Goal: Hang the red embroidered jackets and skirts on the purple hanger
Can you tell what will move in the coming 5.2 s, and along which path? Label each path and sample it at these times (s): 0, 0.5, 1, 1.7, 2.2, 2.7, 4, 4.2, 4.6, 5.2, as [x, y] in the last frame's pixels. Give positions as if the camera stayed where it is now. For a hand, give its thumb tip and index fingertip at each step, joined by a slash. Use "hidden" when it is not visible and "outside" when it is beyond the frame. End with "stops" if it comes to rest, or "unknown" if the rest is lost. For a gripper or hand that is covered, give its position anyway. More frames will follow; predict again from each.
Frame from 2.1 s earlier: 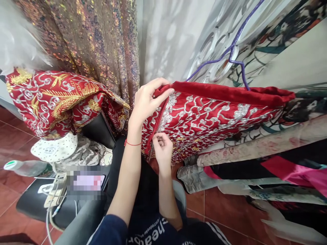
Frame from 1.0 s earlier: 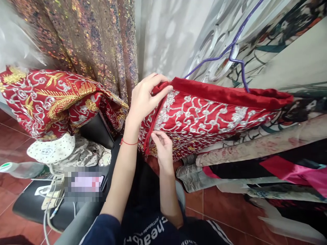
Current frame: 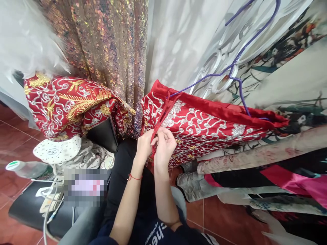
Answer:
red embroidered skirt: [199, 128] [199, 131] [187, 129] [184, 126] [193, 126] [188, 129] [194, 133] [195, 134] [194, 132] [191, 128]
left hand: [154, 136]/[159, 134] [156, 136]/[159, 139] [148, 104]/[145, 102] [141, 81]/[140, 94] [143, 90]/[142, 101] [151, 101]/[145, 99] [154, 121]/[153, 124] [155, 120]/[153, 126] [156, 122]/[155, 127] [144, 133]/[145, 137]
right hand: [159, 128]/[158, 129] [164, 112]/[164, 114] [242, 122]/[246, 116] [249, 91]/[241, 93] [170, 113]/[168, 115] [156, 116]/[156, 118] [153, 111]/[150, 117] [155, 105]/[150, 113] [161, 102]/[154, 107] [151, 114]/[149, 118]

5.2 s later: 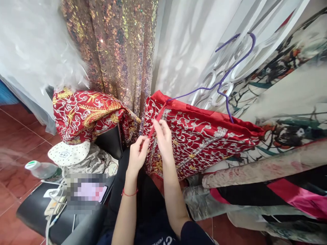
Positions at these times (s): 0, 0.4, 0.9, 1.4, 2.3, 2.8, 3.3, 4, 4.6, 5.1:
red embroidered skirt: [192, 137] [192, 138] [193, 137] [194, 137] [194, 137] [192, 136] [192, 136] [191, 137] [185, 138] [188, 139]
left hand: [148, 140]/[149, 144] [149, 150]/[151, 155] [152, 150]/[155, 145] [143, 142]/[147, 142] [156, 139]/[154, 143] [159, 138]/[157, 138] [147, 140]/[146, 141] [146, 142]/[145, 146] [142, 121]/[138, 124] [156, 118]/[158, 116]
right hand: [155, 123]/[153, 127] [160, 144]/[154, 147] [155, 150]/[152, 152] [163, 149]/[163, 141] [155, 152]/[149, 148] [153, 153]/[147, 151] [151, 142]/[151, 139] [149, 140]/[147, 141] [189, 132]/[203, 123] [182, 132]/[184, 127]

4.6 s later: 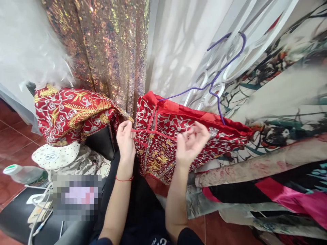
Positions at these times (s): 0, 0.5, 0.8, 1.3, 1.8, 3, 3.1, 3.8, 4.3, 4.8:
red embroidered skirt: [176, 140] [179, 141] [185, 141] [185, 141] [178, 142] [181, 143] [181, 143] [177, 144] stops
left hand: [133, 121]/[129, 124] [148, 119]/[150, 117] [152, 121]/[153, 117] [149, 115]/[150, 116] [150, 107]/[145, 98] [147, 108]/[152, 107] [146, 104]/[149, 103] [165, 120]/[161, 118] [153, 103]/[152, 104] [145, 94]/[144, 97]
right hand: [181, 133]/[195, 124] [174, 133]/[176, 128] [161, 126]/[161, 120] [161, 119]/[158, 121] [174, 112]/[174, 111] [175, 112]/[169, 117] [173, 113]/[168, 119] [161, 113]/[154, 113] [171, 108]/[167, 108] [176, 112]/[173, 113]

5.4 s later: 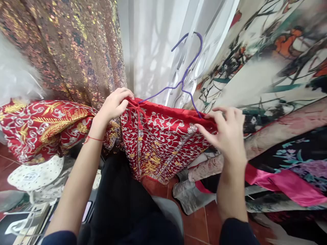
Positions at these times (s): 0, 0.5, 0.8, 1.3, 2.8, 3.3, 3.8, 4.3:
red embroidered skirt: [161, 142] [163, 135] [161, 143] [168, 142] [162, 144] stops
red and gold embroidered jacket: [46, 129] [46, 129] [46, 129] [46, 129] [38, 133] [23, 121] [5, 150] [29, 146]
left hand: [126, 102]/[133, 101] [115, 91]/[118, 87] [124, 99]/[126, 93] [102, 134]/[105, 131] [70, 148]/[82, 143] [51, 150]/[63, 148] [56, 157]/[80, 158] [66, 156]/[84, 156]
right hand: [197, 125]/[202, 119] [225, 115]/[224, 117] [201, 120]/[206, 111] [111, 126]/[104, 113] [62, 130]/[62, 119] [54, 89]/[74, 92] [44, 157]/outside [58, 143]/[38, 142]

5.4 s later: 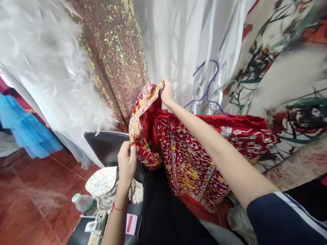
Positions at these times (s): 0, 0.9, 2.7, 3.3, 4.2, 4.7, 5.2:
red and gold embroidered jacket: [144, 126] [156, 136] [176, 127] [176, 120] [186, 109] [200, 112] [224, 116]
left hand: [134, 143]/[136, 146] [137, 122]/[140, 127] [195, 98]/[192, 108] [164, 124]/[160, 134] [141, 103]/[142, 107] [159, 102]/[156, 107] [226, 122]/[221, 115]

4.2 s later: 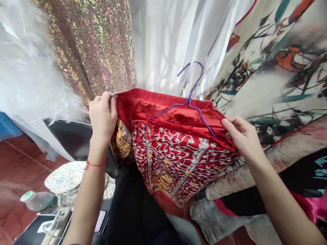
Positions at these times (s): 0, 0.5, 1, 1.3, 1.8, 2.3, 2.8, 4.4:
red and gold embroidered jacket: [163, 112] [176, 118] [197, 125] [175, 136] [178, 139] [175, 144] [179, 147] [175, 137]
left hand: [115, 98]/[117, 102] [135, 100]/[133, 105] [198, 131]/[195, 123] [210, 143]/[199, 135] [189, 135]/[191, 135] [194, 158]/[190, 159] [172, 140]/[171, 143] [172, 165]/[173, 165]
right hand: [221, 121]/[223, 127] [259, 131]/[266, 136] [307, 151]/[301, 150] [248, 176]/[249, 179] [194, 166]/[191, 163] [231, 131]/[226, 126] [221, 149]/[229, 160] [187, 135]/[197, 124]

